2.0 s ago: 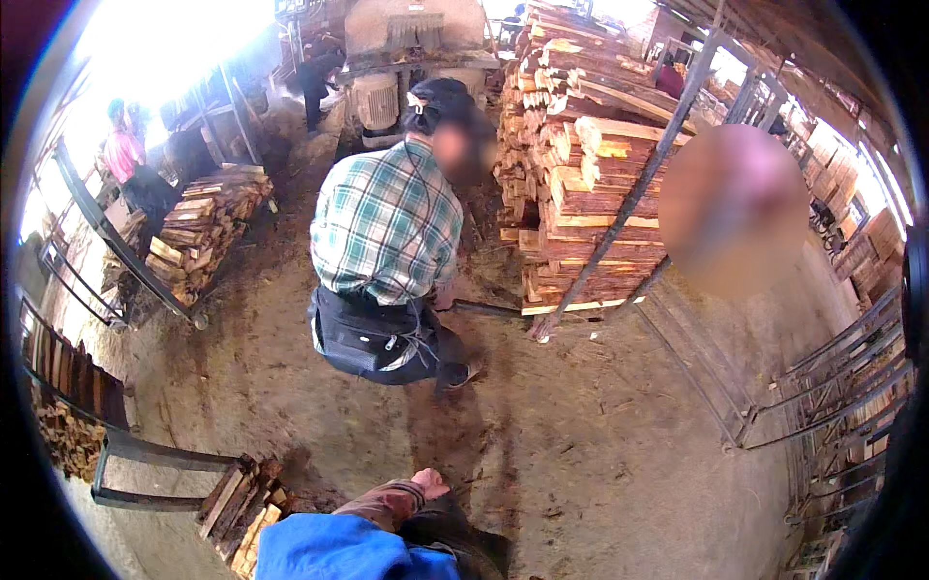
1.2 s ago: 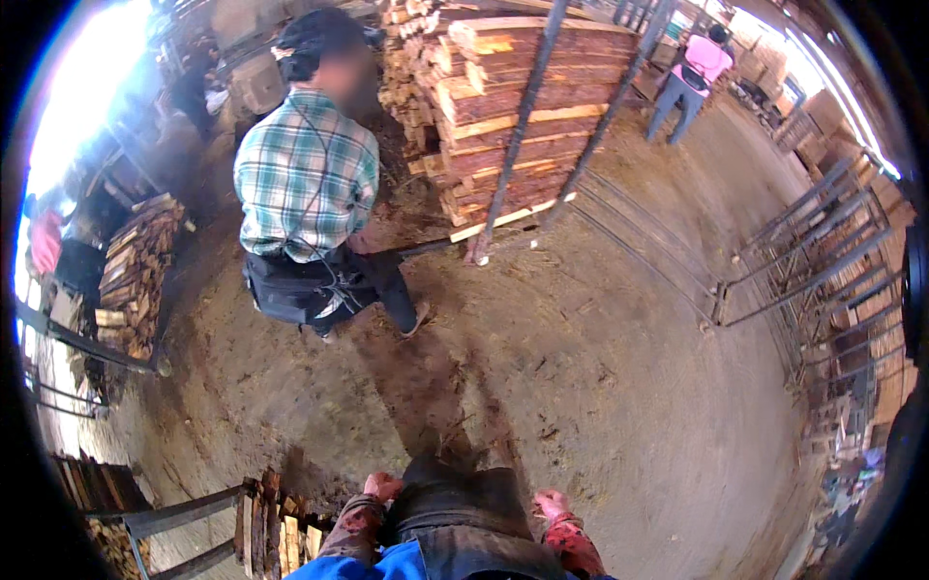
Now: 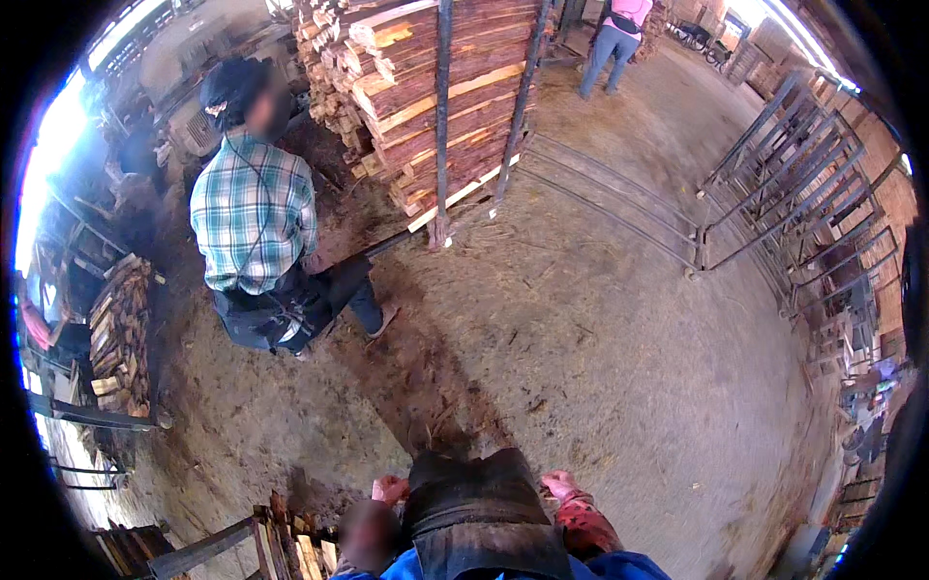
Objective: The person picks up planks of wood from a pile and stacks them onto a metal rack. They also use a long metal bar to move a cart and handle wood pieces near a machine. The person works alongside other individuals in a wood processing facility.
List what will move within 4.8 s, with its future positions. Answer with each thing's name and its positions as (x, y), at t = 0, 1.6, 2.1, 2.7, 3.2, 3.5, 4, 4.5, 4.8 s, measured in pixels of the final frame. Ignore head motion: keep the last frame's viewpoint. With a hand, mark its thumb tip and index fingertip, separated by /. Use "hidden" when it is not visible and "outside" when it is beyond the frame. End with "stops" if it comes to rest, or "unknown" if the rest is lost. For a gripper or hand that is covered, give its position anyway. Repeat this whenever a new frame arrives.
left hand: (407, 483)/(405, 488) (363, 485)/(366, 491) (351, 475)/(356, 480) (340, 474)/(344, 478) (328, 465)/(332, 470) (320, 443)/(325, 448) (307, 433)/(314, 439) (257, 371)/(259, 374) (230, 296)/(234, 300)
right hand: (541, 477)/(541, 478) (500, 484)/(501, 486) (478, 457)/(480, 459) (466, 453)/(468, 453) (467, 449)/(469, 450) (465, 422)/(468, 425) (420, 326)/(422, 329) (396, 337)/(402, 335) (370, 307)/(369, 314)

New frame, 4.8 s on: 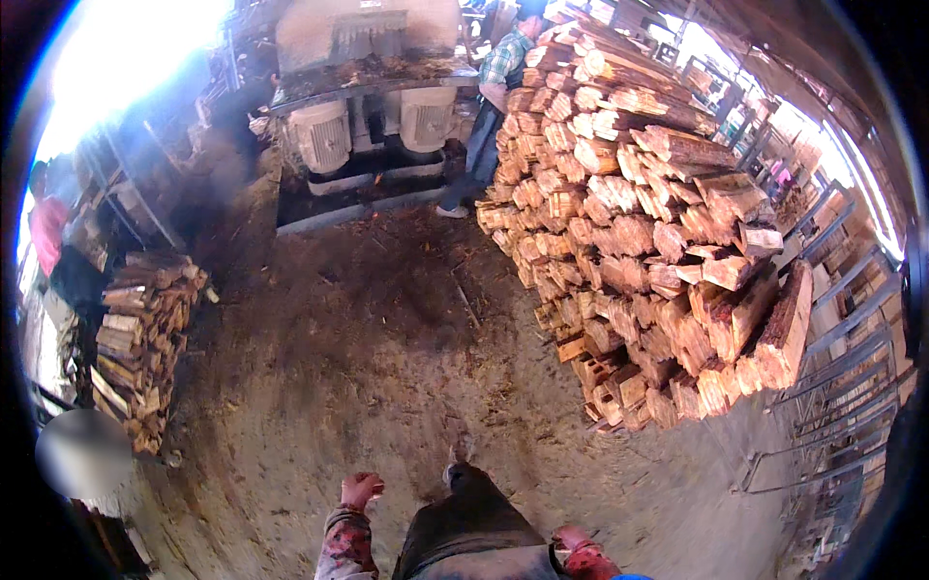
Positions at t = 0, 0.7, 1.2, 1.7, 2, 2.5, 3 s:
metal cart loaded with wood planks: (631, 232) (631, 232) (631, 232) (631, 232) (631, 232) (619, 197) (602, 186)
left hand: (375, 475)/(377, 478) (358, 460)/(353, 464) (329, 316)/(331, 323) (405, 221)/(405, 228) (448, 157)/(448, 163) (516, 42)/(518, 54) (526, 41)/(530, 35)
right hand: (555, 534)/(549, 538) (529, 388)/(530, 391) (535, 375)/(539, 380) (639, 244)/(655, 262) (633, 209)/(653, 226) (622, 194)/(636, 215) (599, 165)/(608, 186)

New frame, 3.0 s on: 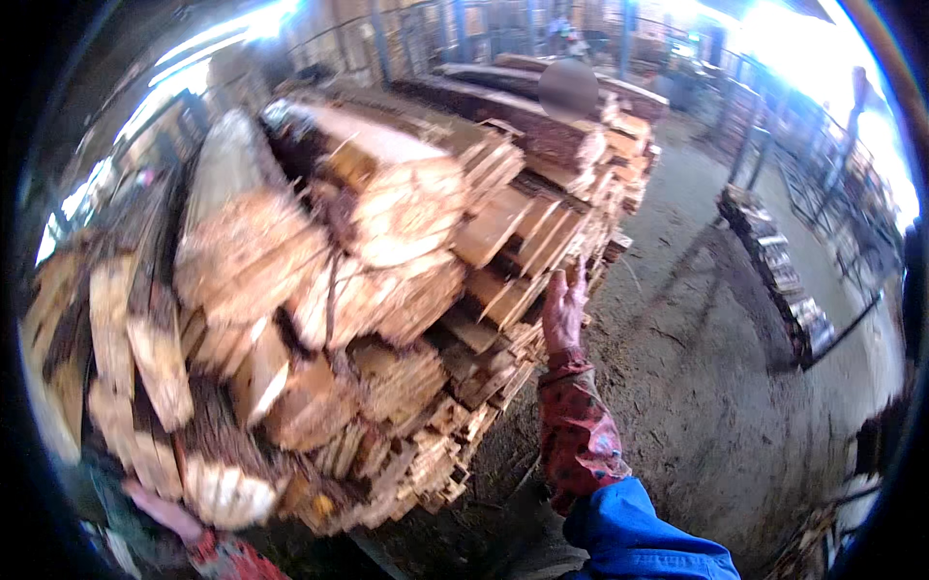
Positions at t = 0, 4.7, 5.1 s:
metal cart loaded with wood planks: (334, 319) (277, 355) (279, 361)
right hand: (554, 268)/(578, 253) (419, 190)/(426, 169) (414, 222)/(413, 197)

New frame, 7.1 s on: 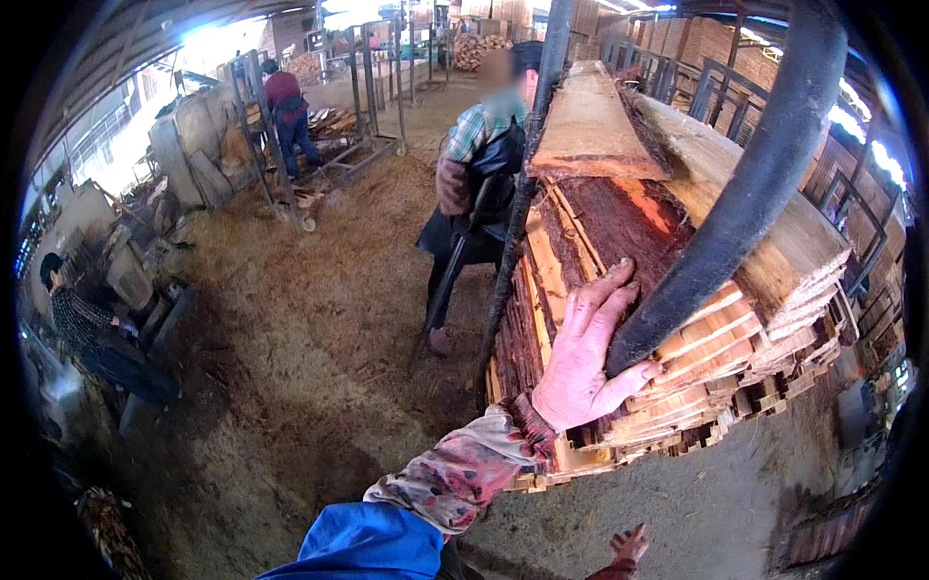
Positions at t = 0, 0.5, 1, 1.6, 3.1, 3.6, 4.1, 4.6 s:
metal cart loaded with wood planks: (653, 297) (595, 264) (550, 260) (539, 269) (520, 284) (578, 286) (647, 307) (664, 374)
left hand: (660, 370)/(633, 284) (668, 384)/(644, 294) (667, 386)/(646, 293) (663, 397)/(649, 294) (651, 379)/(633, 288) (651, 378)/(629, 291) (655, 374)/(640, 309) (619, 368)/(616, 330)
right hand: (644, 523)/(633, 528) (566, 561)/(557, 563) (542, 557)/(532, 563) (525, 573)/(517, 578) (661, 486)/(659, 480) (677, 435)/(680, 425) (682, 442)/(680, 438) (666, 426)/(679, 423)

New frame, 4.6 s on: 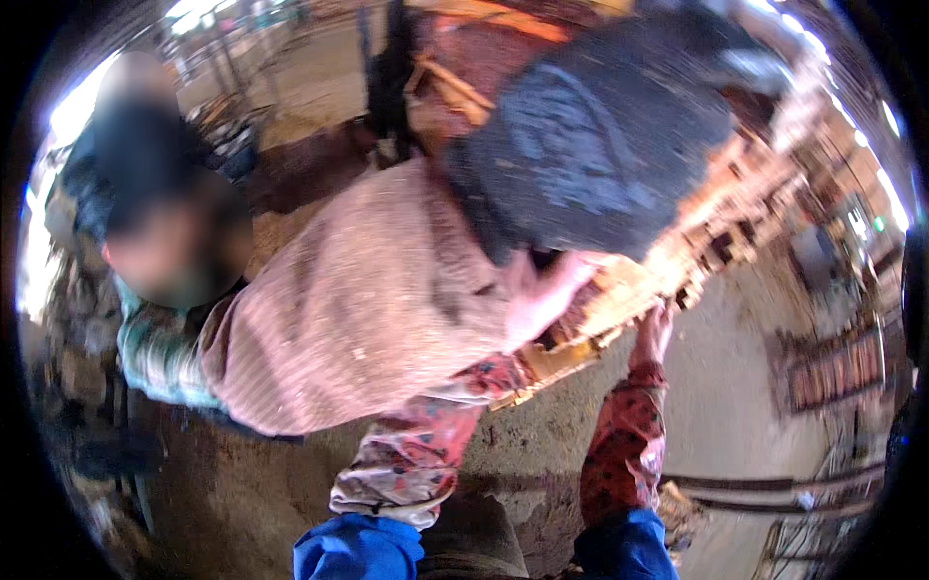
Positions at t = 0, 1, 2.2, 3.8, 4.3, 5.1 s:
metal cart loaded with wood planks: (639, 246) (581, 211) (584, 241) (577, 330) (473, 366) (473, 366)
left hand: (590, 261)/(569, 216) (597, 217)/(516, 151) (589, 169)/(546, 133) (613, 286)/(600, 248) outside outside
right hand: (655, 299)/(668, 291) (636, 274)/(650, 266) (636, 465)/(639, 462) outside (528, 562)/(528, 556) (329, 571)/(337, 575)

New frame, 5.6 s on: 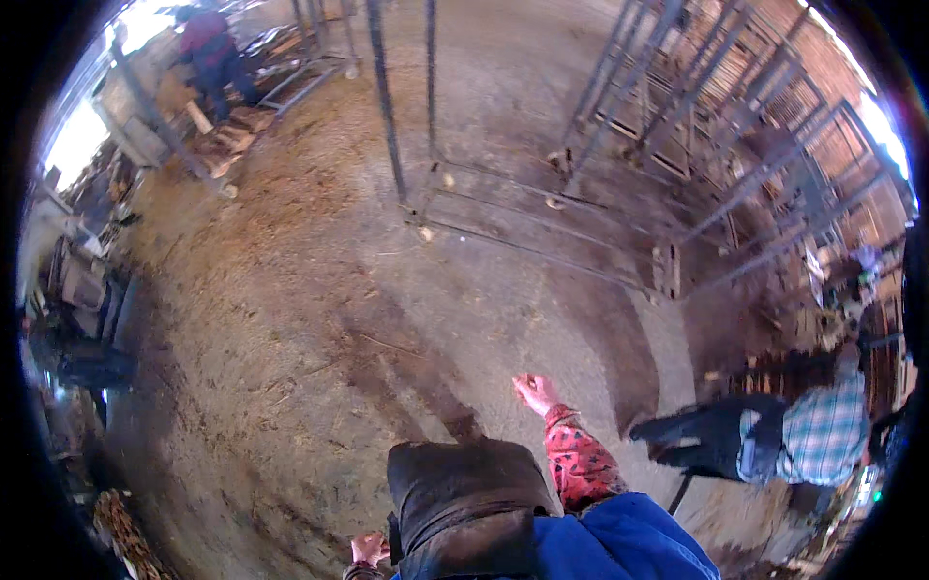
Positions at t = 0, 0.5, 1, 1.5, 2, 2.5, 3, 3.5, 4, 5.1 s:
empty metal cart with upright posts: (540, 232) (540, 232) (509, 220) (504, 210) (502, 229) (466, 260) (418, 267) (307, 263) (290, 264) (275, 285)
left hand: (380, 532)/(382, 538) (325, 463)/(327, 464) (275, 410)/(280, 415) (309, 397)/(314, 409) (277, 221)/(283, 213) (258, 207)/(273, 156) (153, 238)/(155, 223) (87, 231)/(86, 225) (86, 273)/(83, 276) (232, 453)/(235, 458)
right hand: (514, 380)/(519, 389) (438, 261)/(444, 267) (414, 87)/(432, 83) (415, 78)/(422, 83) (359, 170)/(365, 171) (309, 265)/(321, 261) (162, 269)/(177, 247) (294, 368)/(322, 369) (529, 389)/(566, 389) (383, 145)/(396, 152)

